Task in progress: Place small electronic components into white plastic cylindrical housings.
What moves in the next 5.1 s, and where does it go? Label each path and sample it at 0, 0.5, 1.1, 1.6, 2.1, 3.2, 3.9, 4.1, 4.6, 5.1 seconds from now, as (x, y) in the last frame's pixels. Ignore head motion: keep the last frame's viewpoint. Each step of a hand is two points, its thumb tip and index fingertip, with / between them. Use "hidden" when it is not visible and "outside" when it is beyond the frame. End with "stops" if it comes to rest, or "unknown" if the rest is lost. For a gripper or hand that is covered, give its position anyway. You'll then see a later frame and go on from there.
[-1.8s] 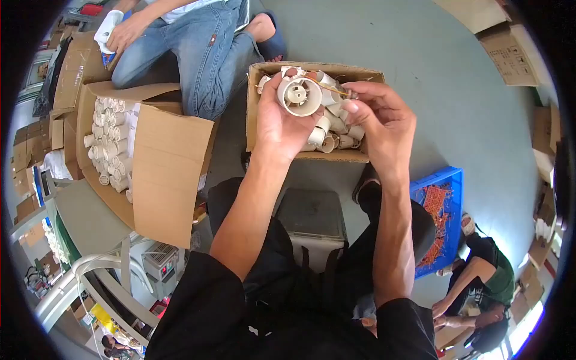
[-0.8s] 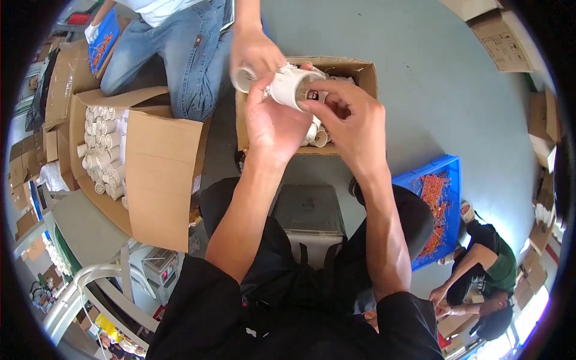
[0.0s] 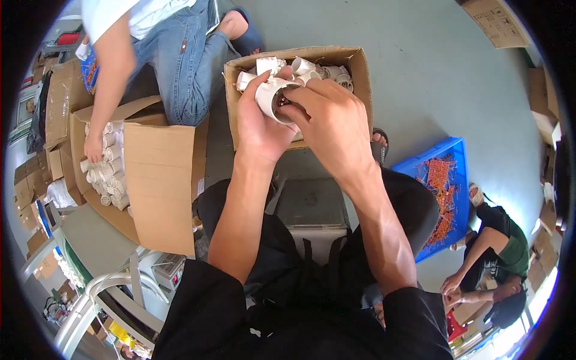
white plastic cylindrical housing: (277, 100) (274, 101) (275, 104) (278, 100) (285, 103) (297, 114) (293, 108) (303, 94) (289, 99) (289, 99)
small electronic component with wires: (284, 100) (278, 101) (279, 100) (279, 99) (278, 102) (295, 117) hidden hidden hidden hidden
left hand: (265, 75)/(278, 75) (264, 77)/(277, 74) (247, 83)/(274, 81) (261, 74)/(279, 73) (253, 70)/(278, 72) (277, 80)/(298, 78) (280, 95)/(295, 98) (288, 93)/(296, 100) (121, 146)/(119, 140) (127, 198)/(111, 202)
right hand: (291, 111)/(298, 106) (290, 115)/(294, 107) (295, 112)/(293, 101) (290, 109)/(293, 92) (298, 92)/(310, 72) (301, 107)/(300, 94) (381, 57)/(369, 58) (372, 65)/(363, 64) (399, 66)/(389, 60) (383, 90)/(377, 80)

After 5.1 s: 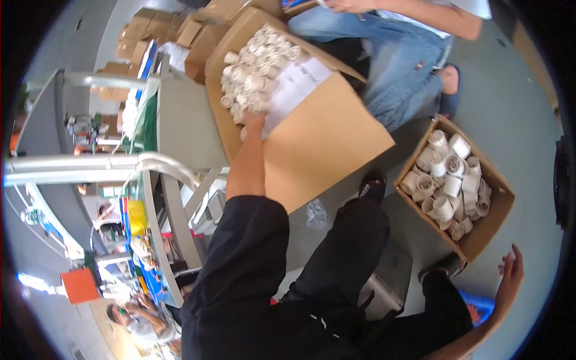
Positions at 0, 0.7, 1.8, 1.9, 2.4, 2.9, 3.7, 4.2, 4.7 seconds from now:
white plastic cylindrical housing: hidden hidden (479, 231) (479, 226) (479, 274) (488, 231) (486, 214) (484, 208) (489, 188)
small electronic component with wires: hidden hidden hidden hidden (462, 341) (515, 226) (515, 224) (511, 217) (528, 234)
left hand: (269, 117)/(252, 105) (291, 91)/(267, 96) (493, 213)/(495, 222) (493, 208)/(496, 220) (497, 260)/(496, 265) (515, 197)/(520, 198) (500, 182)/(514, 193) (493, 181)/(508, 188) (483, 168)/(500, 171)
right hand: (511, 255)/(513, 244) (494, 233)/(496, 223) (438, 328)/(444, 327) (440, 323)/(448, 322) (466, 341)/(464, 340) (511, 228)/(518, 224) (514, 227)/(517, 221) (513, 217)/(510, 215) (527, 237)/(532, 229)

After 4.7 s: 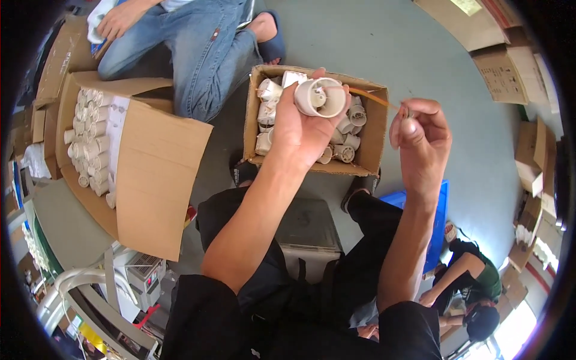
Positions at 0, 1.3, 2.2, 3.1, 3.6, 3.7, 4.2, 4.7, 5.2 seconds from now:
white plastic cylindrical housing: (320, 97) (321, 113) (317, 120) (310, 118) (312, 115) (309, 113) (315, 118) (325, 126) (322, 130)
small electronic component with wires: (404, 111) (332, 115) (323, 122) (310, 116) (312, 116) (309, 114) (315, 118) (328, 126) (324, 129)
left hand: (300, 84)/(323, 73) (308, 86)/(329, 86) (308, 88)/(330, 95) (296, 81)/(324, 91) (296, 74)/(322, 89) (294, 73)/(319, 88) (301, 81)/(325, 91) (306, 88)/(336, 98) (308, 96)/(333, 106)
right hand: (404, 115)/(406, 102) (333, 129)/(337, 109) (335, 134)/(336, 126) (346, 128)/(349, 114) (436, 224)/(428, 221) (426, 223)/(421, 218) (367, 153)/(368, 133) (338, 140)/(345, 120) (334, 142)/(341, 134)

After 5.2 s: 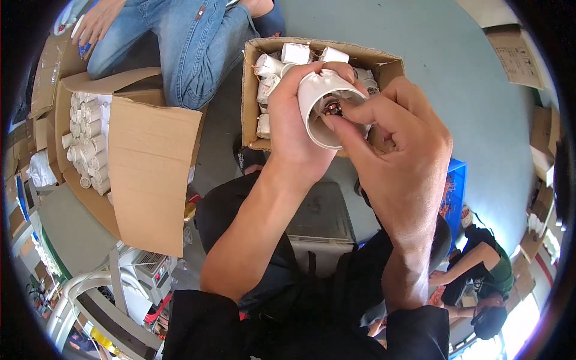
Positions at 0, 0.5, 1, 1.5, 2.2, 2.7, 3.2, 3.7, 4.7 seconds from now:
white plastic cylindrical housing: (330, 108) (333, 109) (333, 109) (330, 109) (338, 109) (337, 110) (351, 133) hidden hidden
left hand: (310, 65)/(344, 77) (311, 67)/(346, 76) (315, 71)/(345, 79) (310, 73)/(344, 79) (319, 74)/(346, 78) (329, 68)/(357, 81) (331, 115)/(344, 119) (339, 91)/(346, 94) (127, 179)/(111, 183)
right hand: (346, 124)/(356, 114) (348, 125)/(361, 115) (347, 126)/(360, 116) (344, 124)/(355, 117) (363, 132)/(372, 120) (395, 106)/(401, 104) (465, 97)/(457, 96) (444, 94)/(438, 94) (417, 105)/(414, 101)

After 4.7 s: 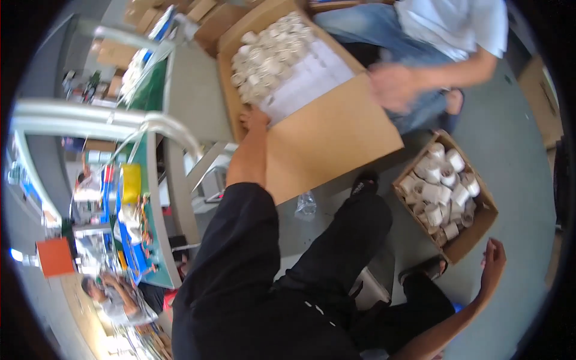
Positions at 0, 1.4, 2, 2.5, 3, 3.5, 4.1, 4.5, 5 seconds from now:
white plastic cylindrical housing: hidden (454, 243) (472, 248) (475, 209) (477, 208) (475, 205) stops
small electronic component with wires: hidden hidden (505, 244) (491, 227) (495, 223) (512, 223) (502, 236) (500, 234) (498, 230)
left hand: (273, 115)/(256, 103) (464, 229)/(461, 240) (490, 237)/(494, 241) (491, 185)/(491, 201) (487, 180)/(488, 195) (487, 179)/(491, 195) (482, 176)/(487, 193) (483, 176)/(488, 193) (483, 174)/(492, 192)
right hand: (490, 241)/(489, 239) (416, 307)/(415, 311) (505, 247)/(505, 248) (486, 226)/(489, 226) (489, 221)/(495, 221) (509, 226)/(511, 224) (498, 239)/(502, 234) (496, 237)/(500, 232) (494, 233)/(497, 230)

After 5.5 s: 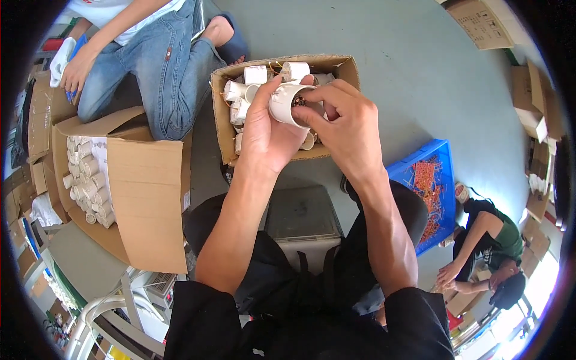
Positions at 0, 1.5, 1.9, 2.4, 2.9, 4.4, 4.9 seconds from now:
white plastic cylindrical housing: (292, 104) (279, 125) (275, 127) (275, 124) (272, 122) (263, 121) (254, 122)
small electronic component with wires: (299, 101) (284, 125) (278, 128) (280, 125) (277, 124) (275, 126) (269, 126)
left hand: (276, 77)/(298, 74) (267, 98)/(285, 100) (264, 102)/(282, 98) (265, 97)/(282, 96) (264, 97)/(281, 98) (241, 97)/(268, 94) (228, 98)/(259, 94)
right hand: (301, 113)/(309, 98) (304, 136)/(305, 132) (289, 137)/(289, 129) (292, 135)/(298, 128) (290, 132)/(291, 123) (284, 137)/(289, 128) (276, 137)/(282, 132)

